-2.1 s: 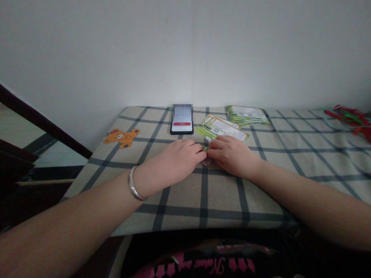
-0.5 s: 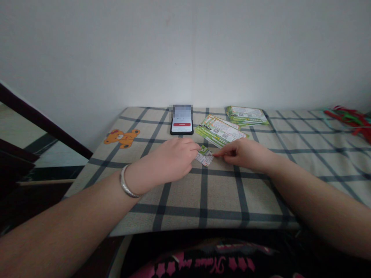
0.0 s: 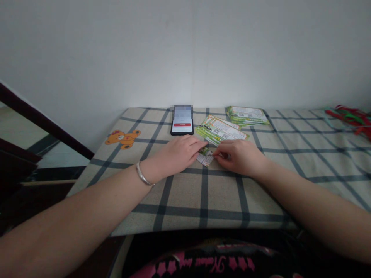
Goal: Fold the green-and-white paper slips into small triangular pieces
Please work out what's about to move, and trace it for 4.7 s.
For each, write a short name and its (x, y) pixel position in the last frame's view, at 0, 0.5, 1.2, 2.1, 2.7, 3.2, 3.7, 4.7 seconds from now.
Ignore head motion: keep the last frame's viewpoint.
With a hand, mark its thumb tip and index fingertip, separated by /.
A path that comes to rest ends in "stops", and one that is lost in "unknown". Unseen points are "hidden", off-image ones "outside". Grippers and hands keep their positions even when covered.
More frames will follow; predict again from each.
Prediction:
left hand: (199, 153)/(206, 146) (198, 157)/(203, 147) (199, 146)/(200, 147) (199, 164)/(202, 168) (198, 159)/(200, 165) (202, 165)/(202, 158) (199, 158)/(198, 158) (197, 154)/(192, 157)
right hand: (219, 157)/(217, 159) (214, 154)/(213, 152) (215, 151)/(214, 150) (214, 173)/(209, 164) (217, 161)/(212, 156) (211, 166)/(209, 154) (213, 161)/(212, 157) (216, 156)/(214, 158)

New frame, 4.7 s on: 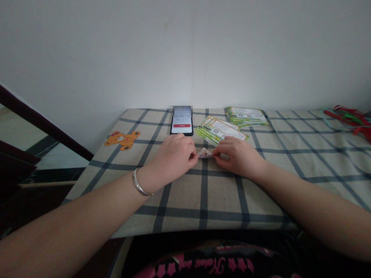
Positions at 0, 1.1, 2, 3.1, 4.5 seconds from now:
folded green-and-white paper slip: (205, 154) (206, 154) (205, 156) (202, 161) (206, 158)
left hand: (196, 155)/(192, 158) (199, 154)/(192, 158) (202, 155)/(205, 151) (202, 156)/(199, 158) (202, 159)/(205, 159)
right hand: (216, 157)/(213, 159) (213, 154)/(209, 153) (211, 158)/(206, 156) (210, 160)/(206, 160) (212, 158)/(208, 158)

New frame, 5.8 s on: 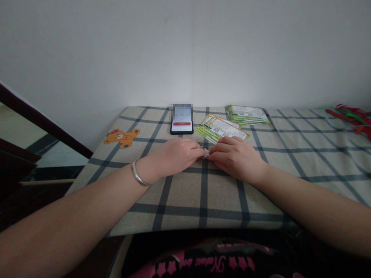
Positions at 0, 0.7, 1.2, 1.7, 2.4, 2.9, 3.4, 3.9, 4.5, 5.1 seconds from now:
left hand: (198, 157)/(202, 157) (198, 159)/(201, 158) (201, 157)/(204, 152) (203, 157)/(204, 151) (200, 158)/(203, 157) (197, 160)/(204, 158) (197, 160)/(202, 157) (196, 160)/(195, 161) (194, 159)/(194, 159) (196, 156)/(196, 155)
right hand: (212, 159)/(210, 159) (214, 157)/(211, 159) (215, 156)/(211, 157) (214, 157)/(210, 159) (216, 158)/(208, 156) (217, 156)/(211, 157) (214, 159)/(210, 160) (220, 157)/(215, 160) (220, 158)/(217, 160) (212, 156)/(208, 151)

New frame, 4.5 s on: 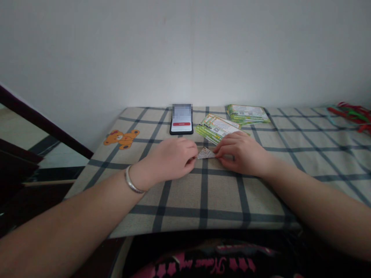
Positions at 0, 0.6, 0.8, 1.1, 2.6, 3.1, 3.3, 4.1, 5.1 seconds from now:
left hand: (193, 159)/(194, 159) (196, 157)/(196, 156) (197, 156)/(198, 156) (204, 161)/(203, 153) (200, 153)/(203, 151) (205, 156)/(204, 151) (206, 155)/(205, 151) (202, 153)/(202, 151) (201, 162)/(204, 156)
right hand: (220, 159)/(217, 161) (212, 157)/(208, 151) (213, 156)/(208, 152) (215, 159)/(208, 157) (213, 158)/(209, 148) (212, 157)/(207, 147) (211, 157)/(206, 148) (212, 157)/(208, 151) (213, 156)/(209, 158)

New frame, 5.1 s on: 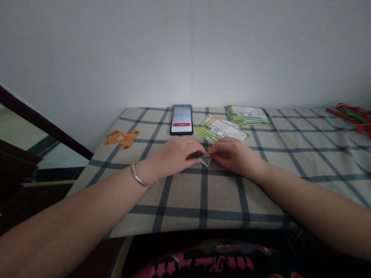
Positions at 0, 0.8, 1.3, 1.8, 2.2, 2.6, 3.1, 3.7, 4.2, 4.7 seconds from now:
folded green-and-white paper slip: (206, 160) (206, 153) (206, 149) (206, 148) (205, 149) (206, 151) (205, 154) (207, 156) (208, 153) (208, 153)
left hand: (201, 162)/(204, 156) (201, 160)/(203, 152) (205, 156)/(204, 151) (207, 155)/(204, 152) (206, 155)/(203, 152) (206, 155)/(203, 154) (202, 150)/(202, 151) stops
right hand: (212, 156)/(208, 158) (209, 164)/(206, 151) (209, 155)/(211, 153) (208, 153)/(212, 154) (207, 153)/(209, 149) (209, 151)/(208, 152) (205, 155)/(206, 153) (207, 155)/(209, 161) (205, 161)/(209, 163) (207, 158)/(212, 162)

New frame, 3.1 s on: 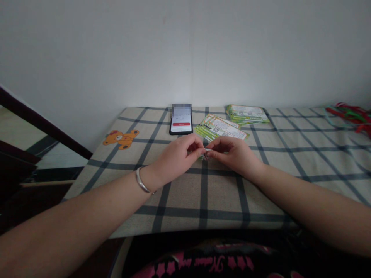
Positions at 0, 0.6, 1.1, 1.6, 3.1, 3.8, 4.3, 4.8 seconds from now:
folded green-and-white paper slip: (205, 154) (207, 156) (208, 152) (208, 152) (206, 152) (206, 148) (205, 145) (206, 144)
left hand: (202, 149)/(201, 151) (201, 152)/(202, 155) (202, 150)/(199, 155) (204, 151)/(202, 156) (204, 156)/(194, 163) (202, 146)/(199, 150) (199, 148)/(197, 154) (202, 151)/(197, 153)
right hand: (205, 154)/(206, 153) (206, 154)/(209, 160) (205, 161)/(209, 162) (207, 158)/(212, 162) (211, 150)/(211, 156) (210, 151)/(212, 155) (213, 145)/(215, 148) (214, 145)/(214, 146)

